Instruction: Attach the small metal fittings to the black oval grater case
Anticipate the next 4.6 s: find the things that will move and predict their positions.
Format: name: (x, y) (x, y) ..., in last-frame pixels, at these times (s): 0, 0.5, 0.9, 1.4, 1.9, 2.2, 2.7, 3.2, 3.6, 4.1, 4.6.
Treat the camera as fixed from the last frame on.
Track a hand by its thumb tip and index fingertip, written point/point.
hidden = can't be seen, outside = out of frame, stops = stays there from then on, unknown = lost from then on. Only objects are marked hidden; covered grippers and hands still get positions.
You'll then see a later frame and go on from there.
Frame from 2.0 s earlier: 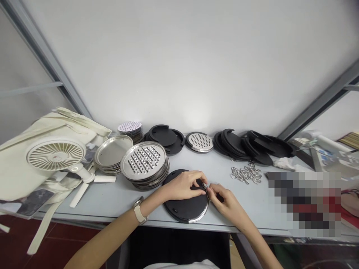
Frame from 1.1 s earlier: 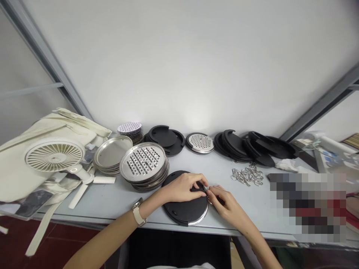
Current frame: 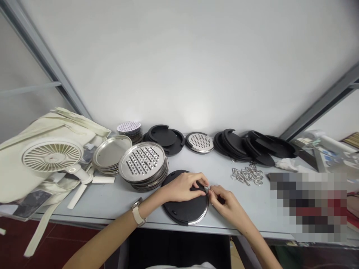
right hand: (208, 191)/(218, 203) (207, 189)/(215, 203) (207, 190)/(215, 203) (207, 190)/(216, 203) (207, 191)/(217, 203) (206, 190)/(213, 202) (205, 189)/(210, 202) (206, 190)/(213, 203) (206, 190)/(214, 204) stops

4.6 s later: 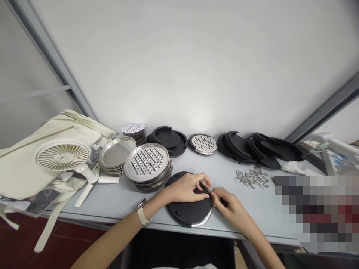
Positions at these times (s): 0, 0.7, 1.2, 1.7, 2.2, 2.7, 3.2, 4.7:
left hand: (208, 198)/(211, 187) (208, 200)/(210, 186) (208, 199)/(211, 187) (206, 198)/(212, 189) (206, 199)/(211, 190) (206, 200)/(212, 180) (207, 200)/(211, 176) (206, 199)/(214, 188)

